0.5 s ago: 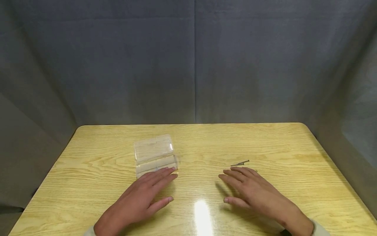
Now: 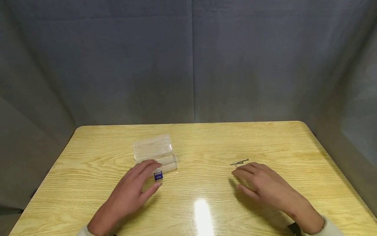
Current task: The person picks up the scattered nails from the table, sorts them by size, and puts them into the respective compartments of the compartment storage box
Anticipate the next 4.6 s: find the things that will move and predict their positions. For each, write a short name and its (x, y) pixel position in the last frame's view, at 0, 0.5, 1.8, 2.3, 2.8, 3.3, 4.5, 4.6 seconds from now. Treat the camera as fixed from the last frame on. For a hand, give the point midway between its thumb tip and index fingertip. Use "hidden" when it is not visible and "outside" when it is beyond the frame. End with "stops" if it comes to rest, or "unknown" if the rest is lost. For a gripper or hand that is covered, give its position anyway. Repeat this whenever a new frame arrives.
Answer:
left hand: (163, 170) (150, 161) (143, 160) (144, 162) stops
right hand: (233, 176) (240, 174) (248, 160) stops

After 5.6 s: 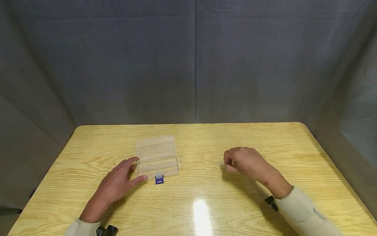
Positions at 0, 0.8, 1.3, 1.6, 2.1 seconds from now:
thin metal nail: (223, 164) (202, 161) (191, 160) (185, 158) (174, 155)
right hand: (226, 163) (213, 159) (203, 158) (197, 156) (185, 153)

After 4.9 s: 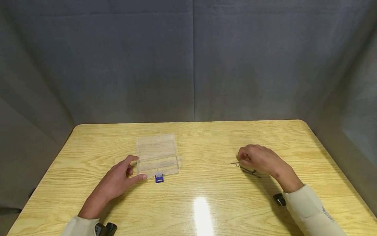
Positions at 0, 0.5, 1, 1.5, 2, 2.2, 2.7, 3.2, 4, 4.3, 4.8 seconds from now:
thin metal nail: (236, 163) (237, 163) (237, 162) (238, 160) (237, 160) (237, 160) (236, 159) (238, 160) (234, 158) (227, 158) (212, 160)
right hand: (238, 158) (240, 160) (240, 160) (241, 161) (241, 161) (241, 161) (239, 159) (242, 161) (236, 160) (231, 159) (219, 159)

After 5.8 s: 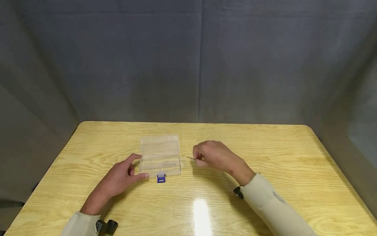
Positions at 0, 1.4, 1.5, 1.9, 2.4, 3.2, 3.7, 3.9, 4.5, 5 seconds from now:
thin metal nail: (192, 158) (172, 151) (170, 151) (169, 153) (168, 158) stops
right hand: (202, 158) (180, 151) (179, 151) (176, 153) (184, 152) (205, 153) (218, 156) (224, 158) (240, 167) (243, 173)

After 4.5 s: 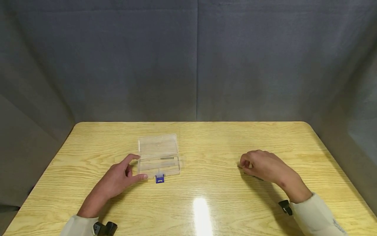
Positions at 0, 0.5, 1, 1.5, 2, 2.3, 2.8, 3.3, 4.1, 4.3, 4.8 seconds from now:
thin metal nail: (240, 168) (240, 168) (243, 171) (243, 171) (243, 173) (243, 173) (242, 172) (232, 168) (208, 166) (205, 166) (195, 164)
right hand: (239, 166) (242, 171) (244, 171) (244, 172) (245, 174) (245, 175) (247, 172) (235, 168) (214, 165) (212, 165) (203, 163)

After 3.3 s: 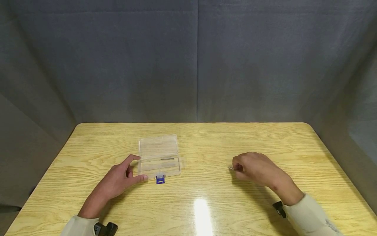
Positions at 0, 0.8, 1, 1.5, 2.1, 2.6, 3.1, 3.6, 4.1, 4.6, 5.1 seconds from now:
thin metal nail: (232, 169) (208, 166) (206, 166) (196, 165) (179, 164) (171, 164) (166, 165) (168, 171) stops
right hand: (236, 169) (215, 165) (212, 165) (204, 163) (187, 162) (178, 163) (173, 164) (174, 164) (182, 159) (203, 158) (221, 165)

